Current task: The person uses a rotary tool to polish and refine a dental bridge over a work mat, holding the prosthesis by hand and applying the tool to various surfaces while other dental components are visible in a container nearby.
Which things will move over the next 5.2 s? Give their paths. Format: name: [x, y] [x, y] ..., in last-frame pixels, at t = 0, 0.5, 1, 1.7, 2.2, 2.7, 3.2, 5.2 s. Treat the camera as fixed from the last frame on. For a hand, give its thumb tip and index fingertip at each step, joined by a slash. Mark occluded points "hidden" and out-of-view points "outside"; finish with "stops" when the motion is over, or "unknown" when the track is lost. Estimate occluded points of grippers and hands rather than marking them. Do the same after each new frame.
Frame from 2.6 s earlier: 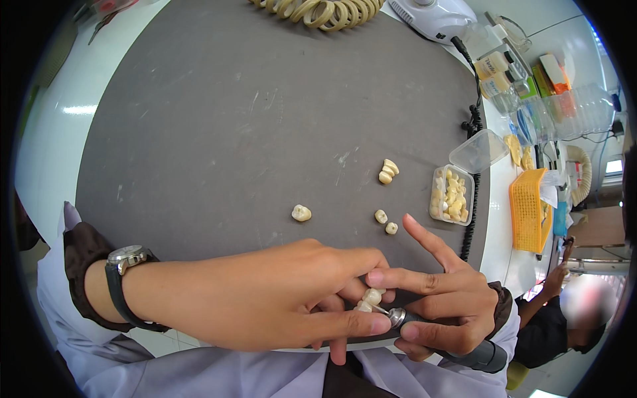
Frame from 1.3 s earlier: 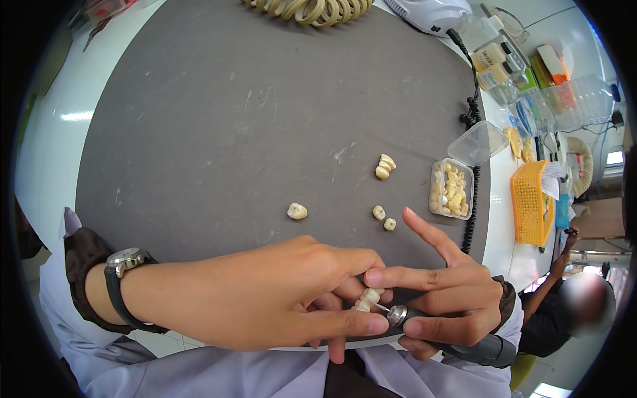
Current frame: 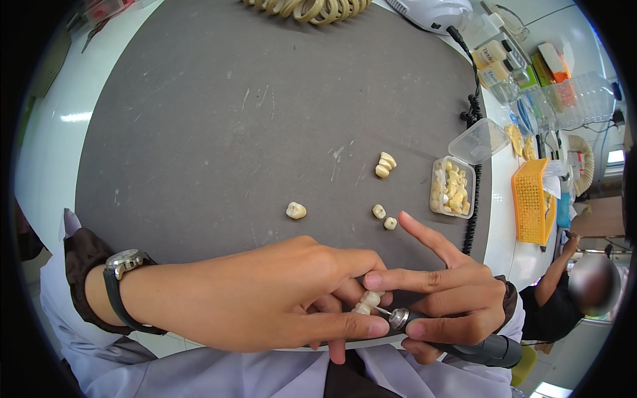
long ivory dental bridge: [367, 302] [368, 300] [367, 304] [368, 304] [372, 280] [376, 255] [360, 263] [309, 318]
dark gray rotary tool handpiece: [459, 341] [458, 339] [458, 338] [460, 341] [486, 309] [490, 303] [492, 300] [439, 387]
left hand: [379, 333]/[370, 312] [378, 331]/[370, 311] [377, 335]/[371, 314] [375, 334]/[371, 314] [392, 280]/[359, 302] [374, 251]/[387, 269] [351, 298]/[387, 253] [329, 333]/[330, 279]
right hand: [395, 343]/[414, 330] [395, 342]/[414, 330] [397, 342]/[415, 331] [396, 345]/[414, 331] [440, 316]/[460, 289] [454, 314]/[481, 272] [451, 308]/[480, 266] [422, 380]/[453, 359]

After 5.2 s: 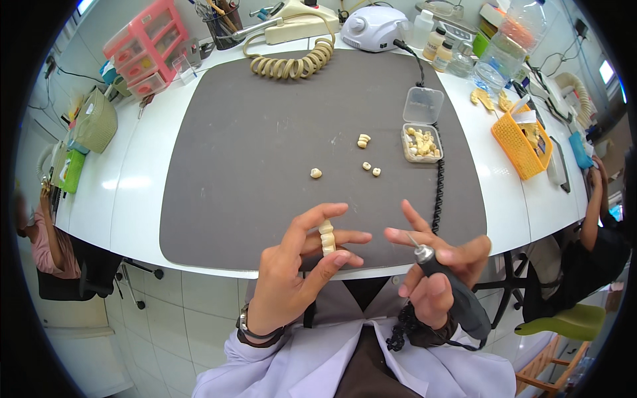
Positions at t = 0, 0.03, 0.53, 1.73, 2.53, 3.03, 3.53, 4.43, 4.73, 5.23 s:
long ivory dental bridge: [327, 238] [330, 240] [362, 230] [347, 251] [338, 282] [339, 283] [347, 284] [339, 272] [335, 267] [342, 265]
dark gray rotary tool handpiece: [453, 292] [452, 290] [454, 282] [443, 263] [413, 297] [416, 319] [415, 316] [413, 295] [408, 292] [415, 285]
left hand: [343, 248]/[337, 208] [347, 248]/[340, 208] [370, 234]/[383, 202] [366, 285]/[354, 218] [320, 333]/[345, 241] [325, 334]/[355, 253] [350, 330]/[357, 252] [341, 324]/[349, 238] [331, 315]/[346, 233] [347, 310]/[353, 232]
right hand: [434, 287]/[451, 253] [432, 285]/[445, 253] [428, 266]/[435, 241] [413, 284]/[420, 240] [395, 318]/[402, 285] [385, 327]/[408, 307] [374, 317]/[386, 303] [405, 307]/[428, 265] [383, 313]/[408, 268] [381, 309]/[390, 270]

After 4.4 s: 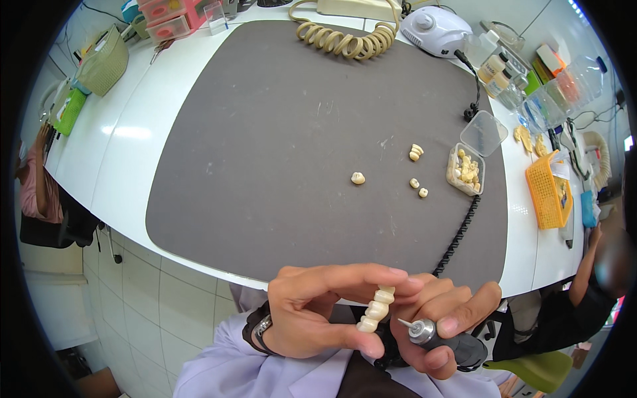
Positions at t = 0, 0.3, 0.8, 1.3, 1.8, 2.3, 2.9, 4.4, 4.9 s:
dark gray rotary tool handpiece: [449, 343] [449, 343] [452, 334] [451, 332] [449, 334] [451, 335] [447, 335] [451, 334] [455, 332]
left hand: [373, 371]/[389, 268] [367, 364]/[387, 262] [386, 360]/[395, 262] [386, 356]/[393, 261] [386, 358]/[396, 265] [389, 358]/[399, 267] [386, 354]/[394, 263] stops
right hand: [440, 356]/[467, 314] [419, 362]/[454, 318] [411, 352]/[431, 314] [408, 349]/[427, 312] [408, 351]/[429, 312] [410, 351]/[431, 315] [409, 350]/[429, 314] [399, 350]/[424, 317] [410, 351]/[439, 316]

